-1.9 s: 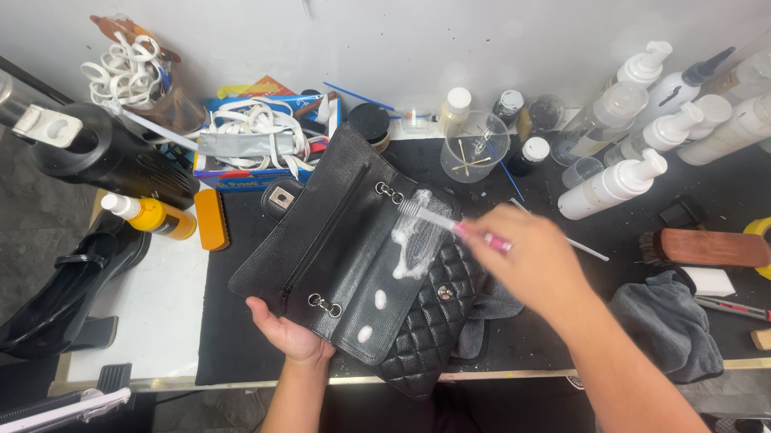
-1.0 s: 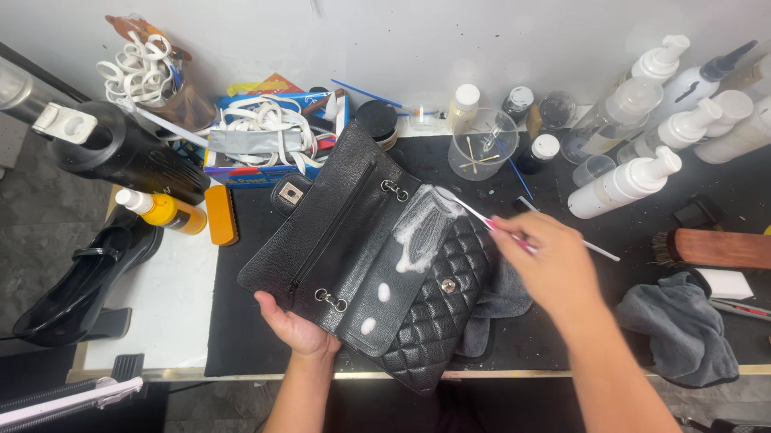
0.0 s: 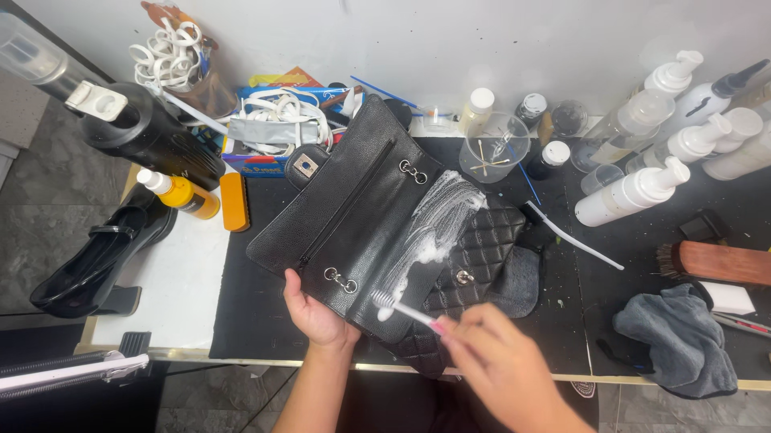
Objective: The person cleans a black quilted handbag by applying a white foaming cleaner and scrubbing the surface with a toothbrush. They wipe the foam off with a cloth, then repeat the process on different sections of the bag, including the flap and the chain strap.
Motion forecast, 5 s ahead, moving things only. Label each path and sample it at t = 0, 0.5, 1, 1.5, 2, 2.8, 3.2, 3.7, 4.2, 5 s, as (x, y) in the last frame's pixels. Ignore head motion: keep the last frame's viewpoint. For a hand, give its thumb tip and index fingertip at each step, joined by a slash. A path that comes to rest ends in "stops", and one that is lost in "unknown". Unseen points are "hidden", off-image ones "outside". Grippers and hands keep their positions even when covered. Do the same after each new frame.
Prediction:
pink and white toothbrush: (434, 324) (437, 331) (473, 289) (454, 308) (524, 228) (415, 329) (431, 326) (409, 305) (412, 297) (461, 280)
right hand: (452, 332)/(447, 316) (458, 343)/(450, 322) (481, 321)/(477, 304) (467, 340)/(463, 309) (534, 245)/(533, 228) (435, 347)/(426, 322) (448, 348)/(435, 323) (423, 332)/(414, 314) (422, 320)/(417, 301) (472, 319)/(468, 291)

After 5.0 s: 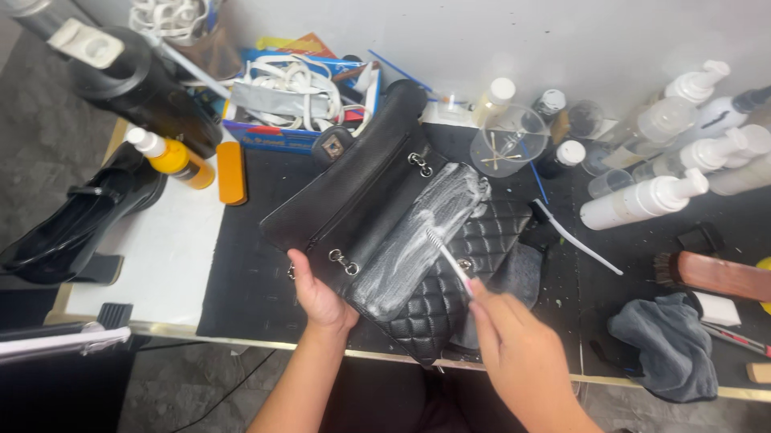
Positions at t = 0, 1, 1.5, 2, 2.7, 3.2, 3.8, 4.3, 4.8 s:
pink and white toothbrush: (465, 277) (424, 337) (513, 223) (435, 278) (404, 315) (398, 318) (448, 290) (503, 220) (474, 222)
right hand: (473, 317)/(471, 287) (448, 357)/(434, 327) (522, 236)/(522, 220) (455, 286)/(451, 273) (425, 320)/(425, 313) (421, 345)/(409, 318) (460, 316)/(455, 301) (511, 237)/(510, 226) (495, 239)/(495, 220)

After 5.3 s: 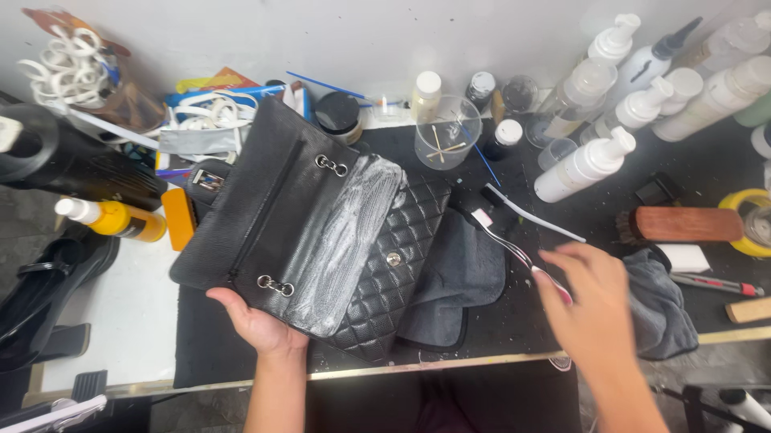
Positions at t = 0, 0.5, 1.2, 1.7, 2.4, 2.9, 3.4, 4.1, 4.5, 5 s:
pink and white toothbrush: (525, 260) (487, 263) stops
grey cloth with blue underside: (657, 307) (657, 307) (657, 307) (626, 310) (392, 196) (397, 198) (396, 195) (309, 233) (293, 289) (338, 332)
left hand: (207, 290)/(249, 240) (196, 299)/(230, 246) (199, 295)/(234, 239) (197, 300)/(235, 247) (203, 296)/(246, 247) (202, 296)/(247, 247) (200, 294)/(247, 245) (204, 291)/(246, 246) (210, 291)/(256, 249) (206, 291)/(247, 246)
right hand: (547, 279)/(555, 259) (661, 332)/(680, 313) (657, 331)/(685, 304) (617, 309)/(623, 282) (386, 230)/(384, 200) (407, 219)/(394, 204) (391, 191)/(389, 163) (329, 249)/(299, 232) (319, 306)/(280, 300) (355, 335)/(332, 338)

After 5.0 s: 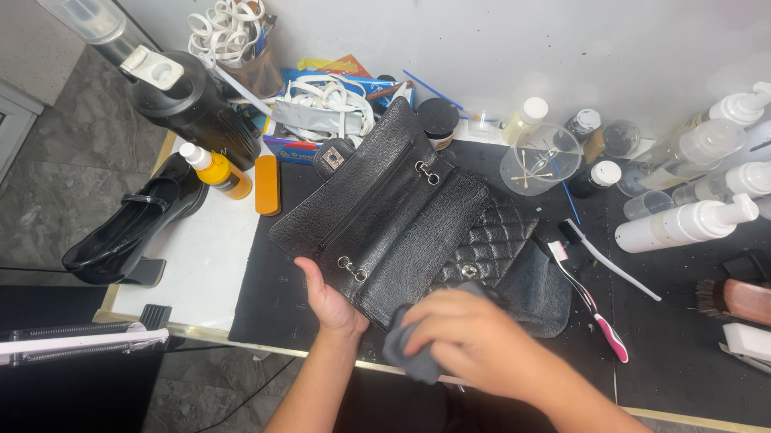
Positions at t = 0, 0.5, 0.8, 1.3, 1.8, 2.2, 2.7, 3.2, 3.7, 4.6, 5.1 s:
black quilted handbag: (398, 232) (394, 232) (395, 233) (393, 234) (395, 234) (394, 234) (395, 234) (396, 231) (398, 235) (384, 220) (438, 266)
grey cloth with blue underside: (424, 334) (463, 262) (468, 255) (420, 317) (429, 331) (409, 351) (431, 217) (426, 251) (418, 248) (710, 354) (717, 365)
left hand: (295, 259)/(335, 226) (294, 260)/(333, 226) (295, 259)/(337, 226) (293, 261)/(336, 226) (294, 262)/(337, 228) (294, 261)/(336, 228) (295, 262)/(336, 228) (299, 261)/(338, 230) (299, 260)/(339, 228) (277, 296)/(314, 235) (346, 363)/(380, 291)
right hand: (442, 342)/(420, 339) (492, 258)/(467, 238) (487, 298)/(476, 243) (431, 351)/(423, 310) (436, 340)/(434, 306) (425, 381)/(409, 338) (444, 252)/(428, 216) (446, 275)/(427, 255) (429, 272)/(415, 242) (696, 356)/(733, 365) (466, 337)/(470, 295)

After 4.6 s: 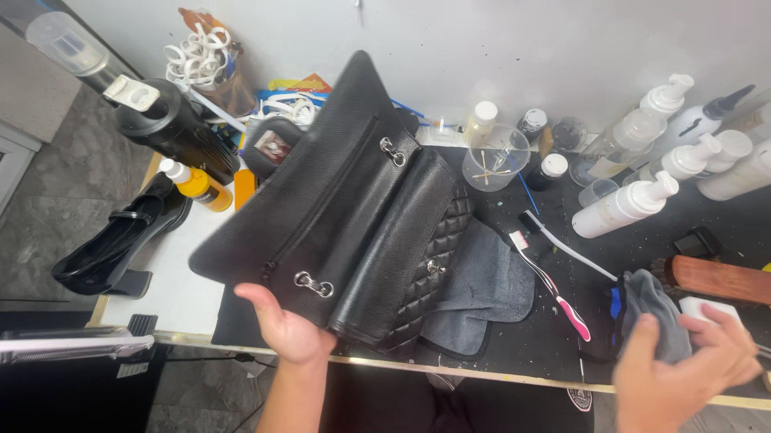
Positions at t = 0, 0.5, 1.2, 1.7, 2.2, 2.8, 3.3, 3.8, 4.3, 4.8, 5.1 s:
black quilted handbag: (343, 216) (392, 253) (379, 241) (350, 243) (305, 287) (391, 302) (431, 231) (437, 231) (439, 290) (436, 292) (418, 282)
small flat grey-green piece: hidden hidden hidden hidden hidden hidden hidden hidden (265, 268) (285, 238) (282, 239)
left hand: (242, 291)/(279, 235) (309, 347)/(344, 283) (296, 311)/(289, 280) (266, 308)/(293, 283) (300, 406)/(299, 343) (346, 347)/(329, 316) (332, 331)/(314, 307) (324, 325)/(316, 317) (261, 281)/(261, 269) (274, 246)/(271, 233) (277, 247)/(269, 230)
right hand: (635, 319)/(665, 323) (418, 315)/(421, 276) (425, 278)/(424, 245) (419, 385)/(434, 372) (495, 348)/(425, 345) (500, 236)/(476, 226) (552, 200)/(520, 185) (561, 206)/(527, 194) (525, 221)/(498, 200) (457, 205)/(445, 197) (423, 198)/(424, 186)

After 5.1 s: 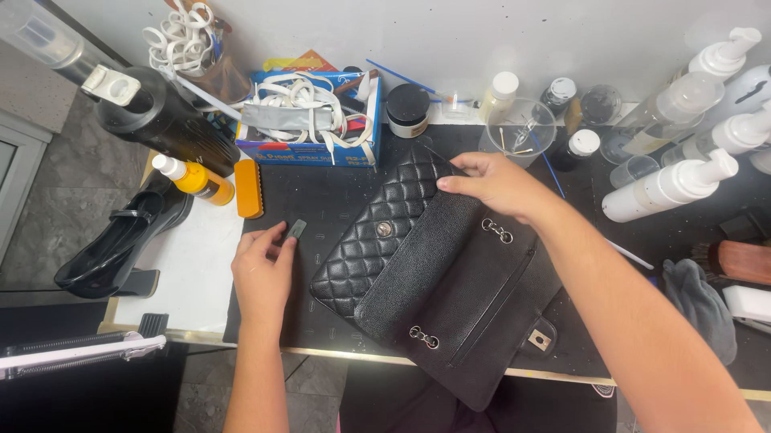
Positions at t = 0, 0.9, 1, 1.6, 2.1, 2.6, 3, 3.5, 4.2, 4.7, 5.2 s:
white foam pump bottle: (664, 188) (664, 188) (697, 196) (529, 271) (496, 326) (510, 367) (533, 403) (567, 374) (605, 289) (553, 244) (519, 316)
left hand: (290, 240)/(281, 222) (522, 402)/(530, 355) (517, 395)/(529, 354) (518, 389)/(529, 354) (524, 427)/(531, 399) (441, 417)/(444, 422) (459, 394)/(466, 408) (458, 395)/(462, 408) (460, 395)/(466, 399) stops
right hand: (444, 184)/(445, 171) (658, 215)/(741, 186) (653, 204)/(716, 179) (523, 297)/(491, 243) (488, 349)/(456, 307) (500, 395)/(467, 350) outside/(491, 389) (552, 398)/(529, 338) (585, 309)/(573, 254) (543, 263)/(525, 215) (509, 343)/(474, 294)

